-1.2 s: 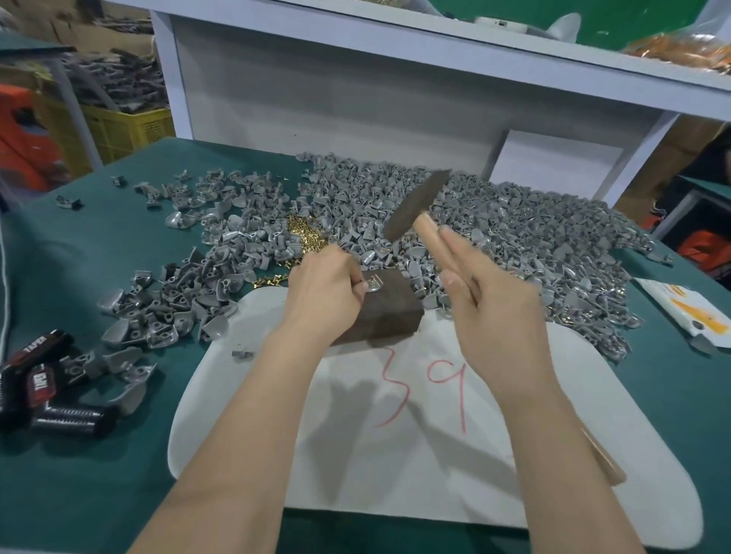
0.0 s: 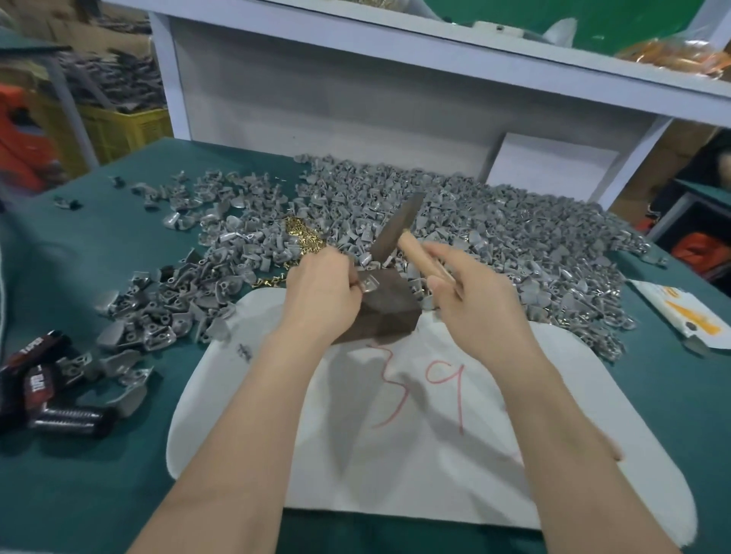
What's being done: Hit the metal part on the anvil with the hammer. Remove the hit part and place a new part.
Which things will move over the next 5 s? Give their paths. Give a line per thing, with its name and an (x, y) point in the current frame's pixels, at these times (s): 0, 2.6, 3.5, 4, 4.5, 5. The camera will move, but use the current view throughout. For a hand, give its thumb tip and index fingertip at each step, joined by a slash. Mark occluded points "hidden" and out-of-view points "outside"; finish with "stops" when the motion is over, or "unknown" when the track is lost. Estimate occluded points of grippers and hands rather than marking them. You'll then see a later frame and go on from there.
hammer with wooden handle: (404, 235) hidden (395, 261) stops
small grey metal part: hidden (329, 227) (245, 200) (252, 199) (263, 196) (383, 289)
left hand: (353, 276)/(355, 283) (337, 230)/(336, 209) (233, 201)/(235, 201) (242, 201)/(242, 201) (253, 198)/(255, 195) (377, 279)/(376, 281)
right hand: (432, 273)/(421, 236) (361, 202)/(350, 205) (263, 256)/(261, 268) (261, 243)/(257, 258) (284, 243)/(282, 254) (411, 268)/(406, 265)

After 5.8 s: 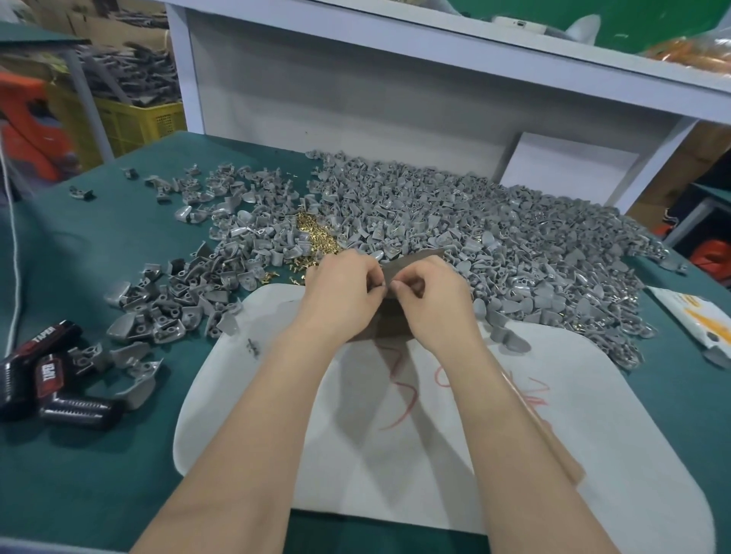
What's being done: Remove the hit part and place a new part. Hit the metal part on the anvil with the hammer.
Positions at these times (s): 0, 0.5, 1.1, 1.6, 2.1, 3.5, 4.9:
hammer with wooden handle: (411, 259) (411, 259) (411, 259) (411, 259) (419, 268) (415, 237) (414, 262)
left hand: (385, 283)/(384, 287) (384, 282)/(383, 288) (383, 286)/(383, 288) (388, 283)/(382, 288) (385, 285)/(381, 294) (370, 278)/(368, 285) (248, 198)/(238, 169)
right hand: (396, 281)/(392, 284) (396, 282)/(392, 284) (398, 279)/(393, 283) (397, 276)/(391, 280) (438, 314)/(451, 337) (451, 300)/(442, 245) (255, 238)/(256, 253)

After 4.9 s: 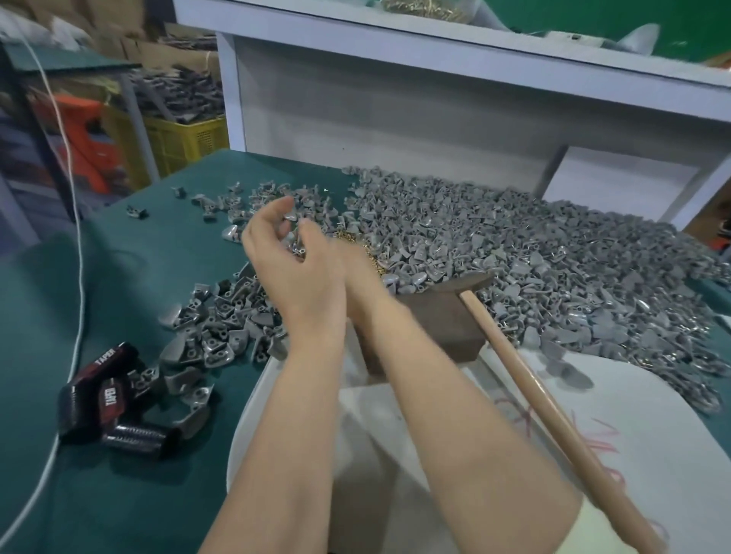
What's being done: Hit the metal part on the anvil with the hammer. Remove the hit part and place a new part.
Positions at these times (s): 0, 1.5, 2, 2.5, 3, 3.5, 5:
small grey metal part: hidden (313, 216) (445, 292) (452, 290) (442, 318) stops
left hand: (301, 225)/(293, 198) (309, 224)/(303, 221) (434, 290)/(438, 289) (447, 292)/(456, 295) (440, 325)/(444, 316) (438, 318)/(439, 319) (442, 315)/(437, 317)
right hand: (303, 262)/(304, 277) (318, 277)/(322, 281) (466, 275)/(455, 264) (457, 294)/(456, 279) (453, 310)/(448, 312) (452, 317)/(448, 315) (455, 311)/(448, 310)

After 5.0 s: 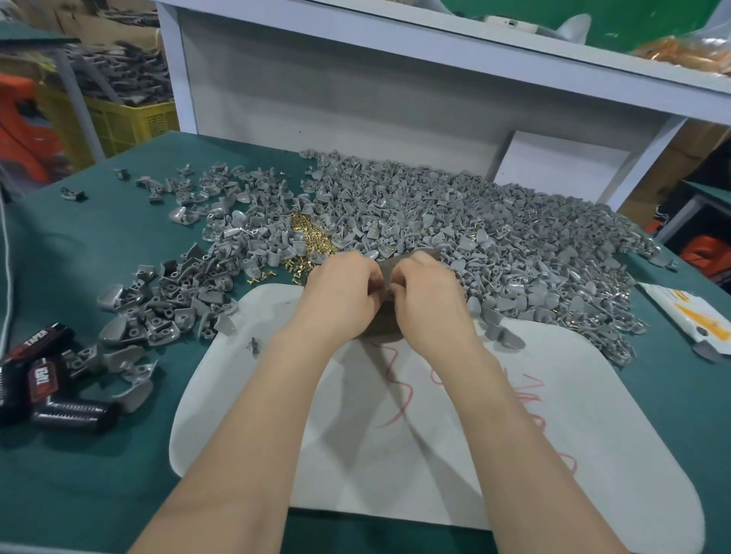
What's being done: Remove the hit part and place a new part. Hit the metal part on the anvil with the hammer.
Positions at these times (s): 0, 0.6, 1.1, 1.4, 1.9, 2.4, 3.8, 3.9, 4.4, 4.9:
hammer with wooden handle: (399, 259) (399, 259) (399, 259) (399, 259) (399, 259) (399, 259) (433, 205) (404, 251) (442, 189) (435, 247)
small grey metal part: (386, 292) (386, 290) (390, 290) (386, 291) (388, 291) (388, 293) (376, 281) stops
left hand: (387, 285)/(384, 288) (381, 283)/(383, 291) (386, 287)/(385, 292) (384, 284)/(382, 292) (386, 286)/(382, 292) (385, 285)/(382, 293) (363, 277)/(361, 284) (359, 278)/(361, 287) (366, 276)/(362, 287) (364, 276)/(363, 282)
right hand: (401, 282)/(395, 282) (401, 280)/(393, 275) (400, 277)/(390, 283) (391, 282)/(389, 281) (393, 281)/(389, 285) (397, 283)/(393, 287) (451, 268)/(442, 219) (435, 294)/(413, 251) (453, 262)/(441, 207) (447, 268)/(446, 263)

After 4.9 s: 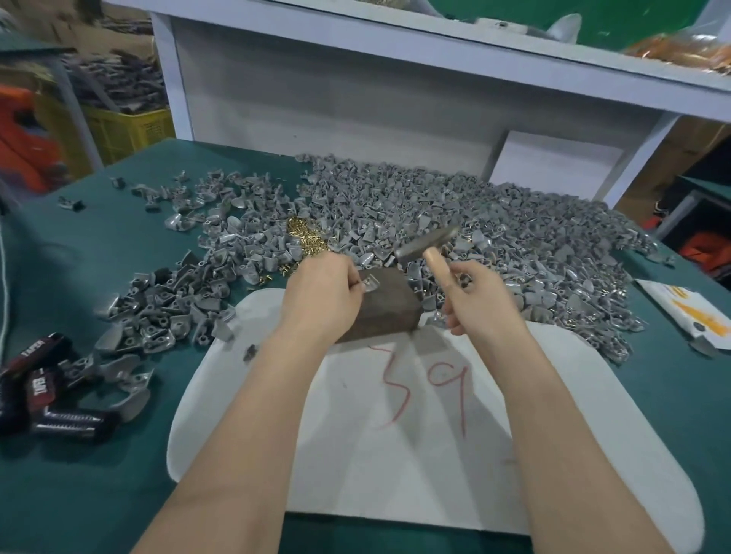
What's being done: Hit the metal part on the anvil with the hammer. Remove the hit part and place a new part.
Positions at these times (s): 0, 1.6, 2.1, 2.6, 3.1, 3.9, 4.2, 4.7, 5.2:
hammer with wooden handle: (429, 249) hidden (409, 258) stops
small grey metal part: hidden (312, 227) (225, 200) (223, 195) (220, 196) (383, 287) stops
left hand: (360, 279)/(359, 285) (318, 234)/(316, 218) (216, 208)/(212, 203) (215, 200)/(211, 198) (216, 198)/(214, 196) (374, 280)/(375, 280) stops
right hand: (442, 270)/(442, 264) (316, 214)/(313, 225) (248, 262)/(249, 278) (226, 259)/(228, 259) (237, 253)/(245, 258) (398, 275)/(390, 270) (384, 280)/(380, 281) (390, 280)/(385, 280) (387, 270)/(382, 270)

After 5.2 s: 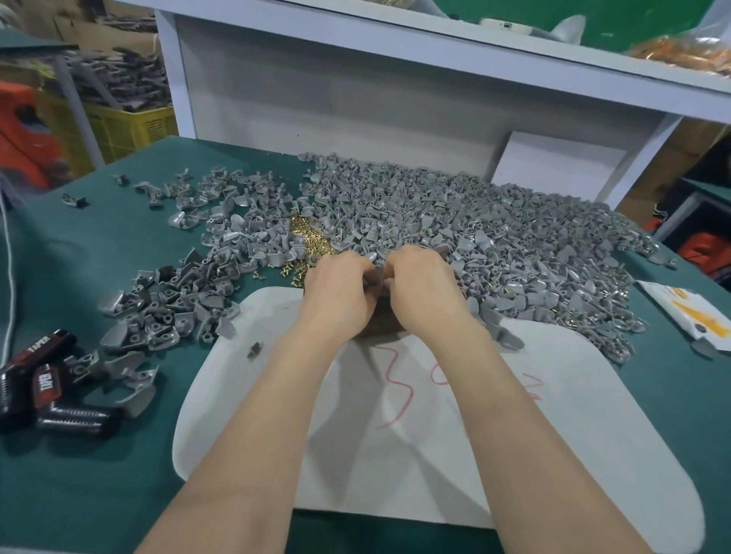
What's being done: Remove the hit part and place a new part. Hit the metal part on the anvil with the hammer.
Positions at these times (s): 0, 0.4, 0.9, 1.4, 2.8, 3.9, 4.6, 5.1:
hammer with wooden handle: (413, 257) (413, 257) (413, 257) (413, 257) (436, 249) (400, 254) (423, 263) (425, 265)
small grey metal part: (382, 287) (387, 286) (382, 286) (382, 288) (383, 285) (375, 286) (387, 269) hidden
left hand: (373, 281)/(376, 284) (377, 280)/(376, 283) (373, 280)/(376, 285) (377, 280)/(376, 283) (372, 278)/(372, 287) (364, 280)/(369, 284) (375, 265)/(381, 266) (283, 205)/(276, 185)
right hand: (391, 269)/(386, 269) (403, 276)/(391, 269) (388, 281)/(383, 278) (391, 282)/(386, 284) (443, 287)/(453, 290) (434, 297)/(414, 242) (424, 261)/(431, 240) (355, 221)/(366, 183)

